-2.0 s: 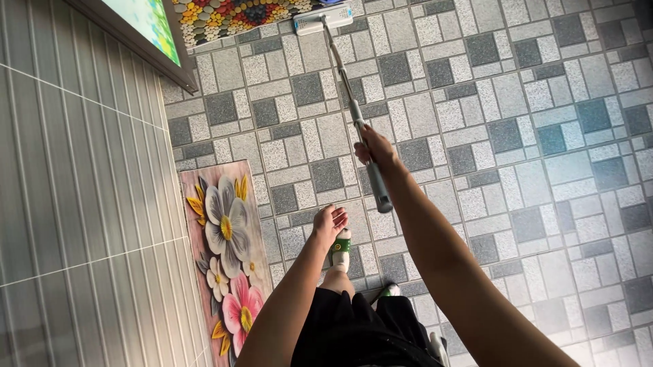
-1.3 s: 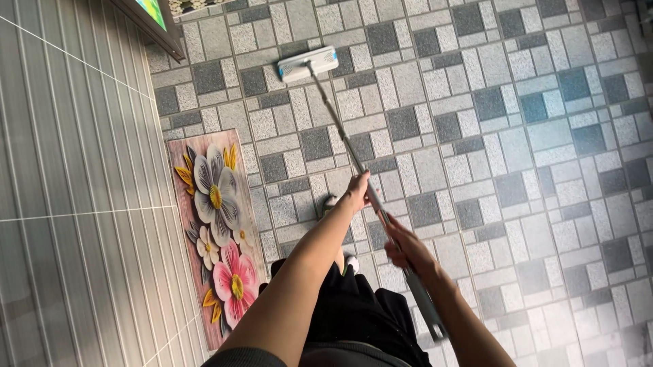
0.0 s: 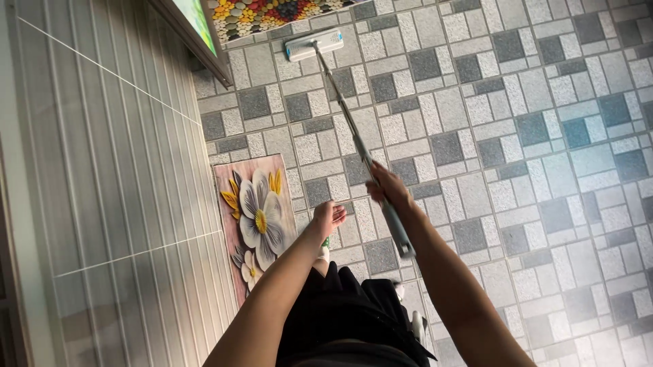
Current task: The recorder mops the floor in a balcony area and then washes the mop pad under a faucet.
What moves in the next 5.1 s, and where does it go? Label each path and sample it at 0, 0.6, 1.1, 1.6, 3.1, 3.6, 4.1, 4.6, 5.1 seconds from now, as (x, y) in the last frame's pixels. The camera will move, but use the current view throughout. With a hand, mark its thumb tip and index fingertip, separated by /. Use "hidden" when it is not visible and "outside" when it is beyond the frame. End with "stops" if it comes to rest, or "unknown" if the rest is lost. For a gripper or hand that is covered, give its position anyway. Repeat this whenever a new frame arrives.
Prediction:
flat mop with long gray handle: (356, 136) (338, 155) (332, 275) (327, 258) (265, 266) (232, 195) (251, 205) (276, 284) (249, 251)
left hand: (334, 201)/(339, 203) (323, 200)/(329, 203) (353, 278)/(360, 285) (346, 259)/(347, 261) (294, 288)/(289, 283) (249, 212)/(248, 210) (255, 222)/(251, 221) (298, 302)/(295, 300) (271, 259)/(268, 253)
right hand: (373, 165)/(362, 159) (353, 184)/(349, 177) outside (357, 361)/(350, 337) (286, 356)/(288, 333) (228, 246)/(232, 234) (254, 252)/(259, 239) outside/(301, 362) (253, 330)/(265, 306)

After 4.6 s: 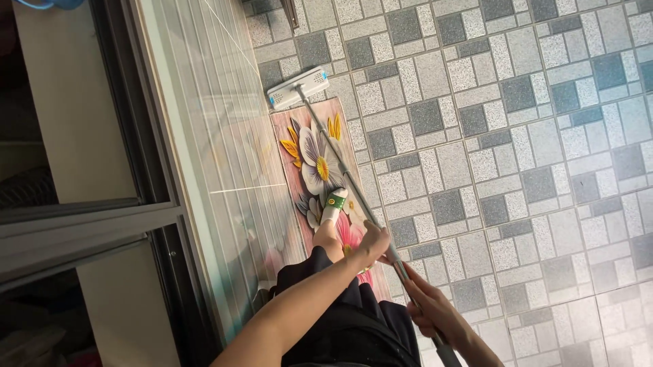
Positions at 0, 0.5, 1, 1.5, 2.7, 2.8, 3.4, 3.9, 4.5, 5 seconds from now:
flat mop with long gray handle: (362, 202) (332, 172) (349, 182) (391, 215) (418, 26) (419, 43) (453, 170) (464, 181) (497, 46) (525, 41)
left hand: (377, 223)/(369, 224) (345, 185)/(337, 183) (365, 200)/(349, 194) (420, 272)/(401, 267) (392, 98)/(393, 100) (400, 101)/(402, 105) (462, 215)/(447, 215) (477, 242)/(472, 248) (475, 90)/(466, 93) (489, 90)/(491, 96)
right hand: (409, 280)/(401, 263) (359, 233)/(360, 217) (385, 246)/(380, 232) (419, 300)/(412, 283) (430, 60)/(422, 52) (433, 77)/(427, 67) (495, 264)/(486, 247) (506, 280)/(495, 266) (507, 81)/(494, 78) (533, 84)/(525, 81)

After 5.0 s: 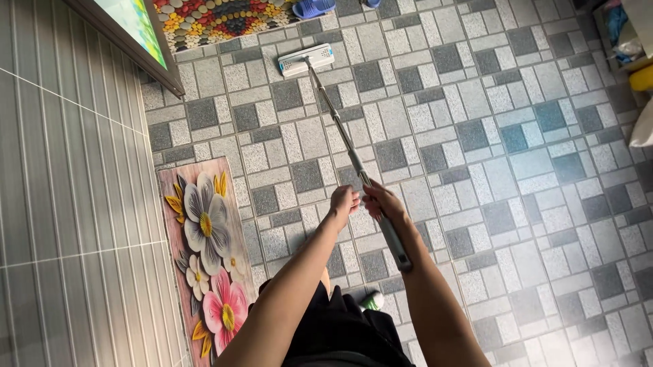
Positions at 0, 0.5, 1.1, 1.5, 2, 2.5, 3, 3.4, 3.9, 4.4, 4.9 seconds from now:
flat mop with long gray handle: (351, 151) (409, 268) (403, 245) (414, 160) (414, 94) (461, 165) (468, 264) (459, 246) (466, 125) (480, 71) (545, 174)
left hand: (352, 185)/(357, 189) (431, 294)/(426, 297) (420, 282)/(418, 283) (399, 189)/(389, 182) (403, 161)/(397, 158) (442, 184)/(441, 188) (495, 294)/(482, 294) (473, 265)/(462, 267) (446, 155)/(434, 153) (442, 146)/(439, 145) (518, 180)/(513, 181)
right hand: (366, 187)/(363, 183) outside/(447, 348) (438, 341)/(437, 324) (429, 195)/(419, 189) (423, 117)/(420, 117) (479, 198)/(468, 191) outside/(521, 356) (519, 337)/(505, 318) (477, 147)/(466, 150) (488, 92)/(484, 92) (576, 210)/(558, 199)

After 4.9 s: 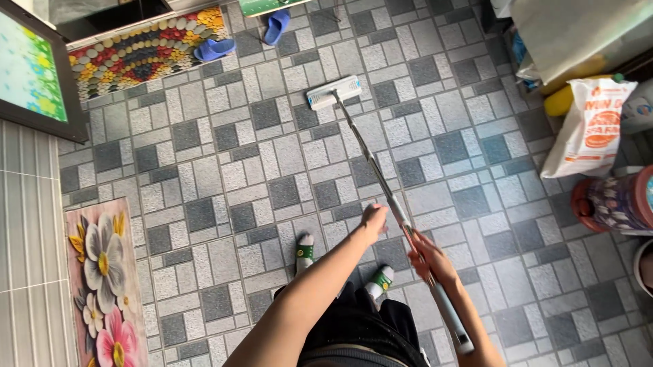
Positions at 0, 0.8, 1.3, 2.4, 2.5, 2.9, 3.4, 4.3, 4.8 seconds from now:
flat mop with long gray handle: (393, 202) (403, 216) (402, 113) (456, 182) (456, 172) (477, 73) (470, 5) (485, 95) (448, 19)
left hand: (387, 207)/(388, 207) (414, 230)/(413, 233) (388, 158)/(385, 156) (495, 232)/(492, 237) (487, 218)/(486, 224) (467, 109)/(452, 108) (430, 96)/(430, 101) (500, 116)/(495, 118) (435, 94)/(433, 95)
right hand: (418, 240)/(410, 228) (434, 280)/(427, 266) (414, 135)/(413, 141) unknown

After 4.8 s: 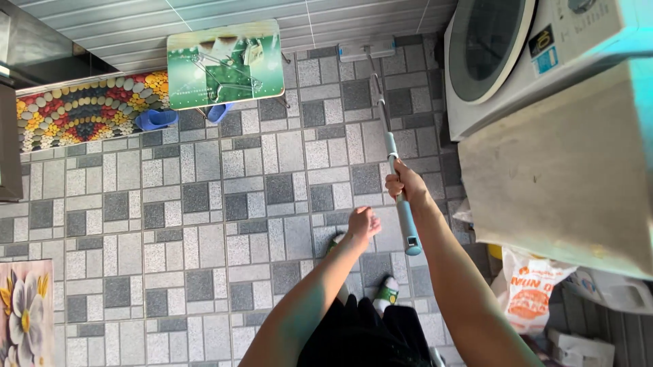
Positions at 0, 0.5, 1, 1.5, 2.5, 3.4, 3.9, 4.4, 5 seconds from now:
flat mop with long gray handle: (390, 141) (398, 226) (376, 206) (366, 156) (444, 310) (451, 244) outside (405, 366) (349, 219)
left hand: (373, 211)/(374, 207) (405, 231)/(406, 235) (378, 209)/(380, 211) (360, 195)/(363, 198) (466, 350)/(458, 350) (423, 276)/(427, 276) outside outside (335, 314)/(339, 310)
right hand: (397, 159)/(396, 165) (434, 302)/(423, 293) (391, 238)/(380, 235) (378, 182)/(376, 186) outside (463, 277)/(459, 282) outside unknown

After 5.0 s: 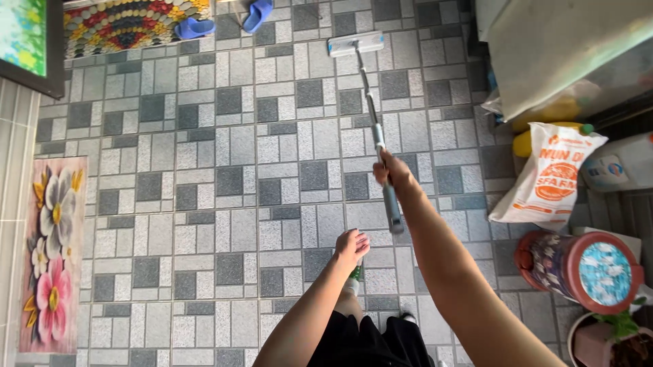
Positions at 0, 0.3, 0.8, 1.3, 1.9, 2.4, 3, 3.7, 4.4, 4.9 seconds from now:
flat mop with long gray handle: (377, 128) (379, 144) (384, 290) (366, 330) (307, 177) (300, 129) (290, 273) (272, 294) (221, 133) (216, 173)
left hand: (357, 230)/(360, 229) (354, 219)/(360, 220) (392, 294)/(393, 294) (387, 343)/(390, 345) (303, 235)/(310, 238) (288, 211)/(296, 212) (307, 266)/(311, 271) (298, 300)/(301, 303) (209, 211)/(225, 212) (226, 216)/(237, 218)
right hand: (382, 149)/(382, 160) (386, 170)/(386, 179) outside outside (317, 208)/(322, 197) (305, 154)/(306, 151) (282, 355)/(294, 332) outside (226, 156)/(233, 149) (219, 207)/(232, 197)

